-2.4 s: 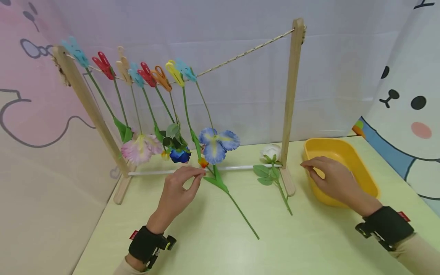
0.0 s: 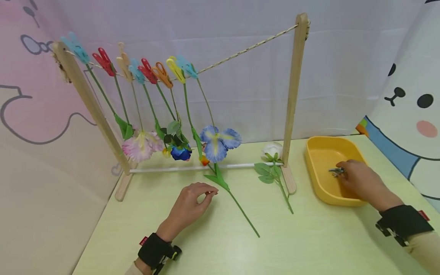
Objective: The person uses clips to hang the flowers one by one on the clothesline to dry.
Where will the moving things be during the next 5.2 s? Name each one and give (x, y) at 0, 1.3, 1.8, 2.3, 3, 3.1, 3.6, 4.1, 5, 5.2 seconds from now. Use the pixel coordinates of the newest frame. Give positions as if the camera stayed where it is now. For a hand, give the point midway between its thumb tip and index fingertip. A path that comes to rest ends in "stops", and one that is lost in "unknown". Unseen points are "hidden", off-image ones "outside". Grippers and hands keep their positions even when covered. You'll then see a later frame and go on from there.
beige-pink clothespin: hidden (338, 169) (310, 161) (284, 165) (250, 181) (247, 183) (236, 185) (231, 186) (230, 190) (229, 192)
left hand: (215, 194) (216, 194) (222, 193) (225, 192) (236, 189) (237, 190) (232, 188) (222, 187) (227, 190) (228, 191)
right hand: (336, 173) (330, 168) (305, 163) (280, 167) (246, 181) (242, 182) (235, 186) (244, 191) (238, 194) (237, 195)

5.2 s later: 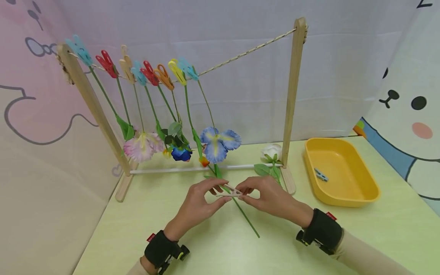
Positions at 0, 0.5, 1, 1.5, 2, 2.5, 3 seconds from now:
beige-pink clothespin: (229, 192) (216, 189) (206, 188) (206, 187) (204, 183) (200, 160) hidden
orange tulip with long stem: (232, 196) (232, 196) (232, 194) (230, 195) (232, 198) (238, 158) hidden
left hand: (228, 191) (216, 188) (205, 187) (205, 185) (203, 182) (198, 161) unknown
right hand: (237, 195) (237, 196) (236, 203) (234, 205) (227, 207) (233, 156) unknown

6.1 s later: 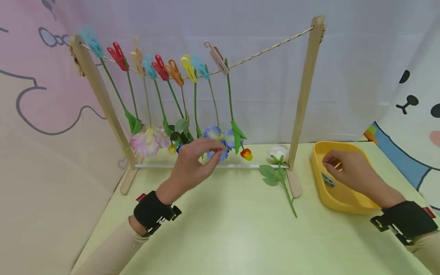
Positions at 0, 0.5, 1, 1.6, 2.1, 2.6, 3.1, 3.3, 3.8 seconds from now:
light blue clothespin: (329, 180) (328, 179) (331, 181) (309, 176) (273, 189) (259, 189) (254, 191) (254, 191) hidden
left hand: (223, 152) (229, 186) (237, 195) (255, 191) (263, 192) (254, 190) (249, 193) (248, 192) unknown
right hand: (323, 166) (327, 183) (331, 182) (311, 180) (275, 192) (278, 187) (280, 192) (278, 192) unknown

